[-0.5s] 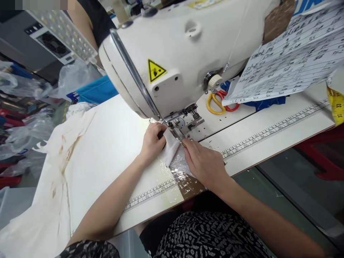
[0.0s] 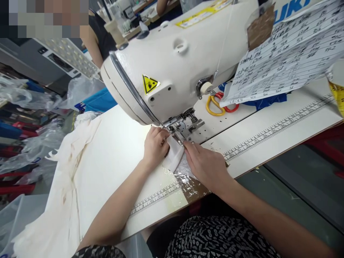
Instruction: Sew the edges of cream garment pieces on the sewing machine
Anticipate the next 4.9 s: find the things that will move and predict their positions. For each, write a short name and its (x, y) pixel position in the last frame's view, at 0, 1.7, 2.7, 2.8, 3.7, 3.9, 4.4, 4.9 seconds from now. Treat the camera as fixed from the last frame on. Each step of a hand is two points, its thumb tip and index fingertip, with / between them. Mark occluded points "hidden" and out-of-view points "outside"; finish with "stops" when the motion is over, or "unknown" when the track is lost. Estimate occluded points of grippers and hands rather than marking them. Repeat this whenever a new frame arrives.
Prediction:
small sheer cream fabric piece: (176, 156) (194, 171) (192, 170) (192, 170) (181, 157) (180, 160) (180, 153) (165, 137)
wooden-handled awl: hidden (206, 169) (195, 162) (195, 162) (187, 155) (192, 160) (211, 158) (214, 157)
left hand: (168, 136)/(169, 139) (181, 153)/(184, 140) (179, 153)/(178, 137) (179, 155)/(178, 139) (174, 149)/(174, 136) (169, 146)/(173, 135) (180, 154)/(179, 140) (182, 156)/(181, 142)
right hand: (187, 149)/(184, 143) (219, 185)/(204, 171) (204, 168)/(198, 162) (204, 168)/(196, 162) (192, 160)/(186, 156) (191, 164)/(188, 162) (207, 164)/(203, 160) (208, 161)/(206, 159)

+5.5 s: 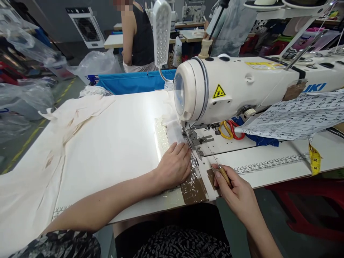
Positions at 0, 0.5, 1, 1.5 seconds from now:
small sheer cream fabric piece: (176, 136) (175, 132) (173, 129) (173, 127)
wooden-handled awl: (221, 169) (222, 167) (193, 153) (192, 153)
left hand: (192, 162)/(191, 149) (190, 155)/(189, 144) (184, 153)/(185, 144) (184, 152)/(186, 145)
right hand: (216, 171)/(211, 170) (216, 172)/(212, 166) (191, 167)/(186, 160) (190, 163)/(187, 157)

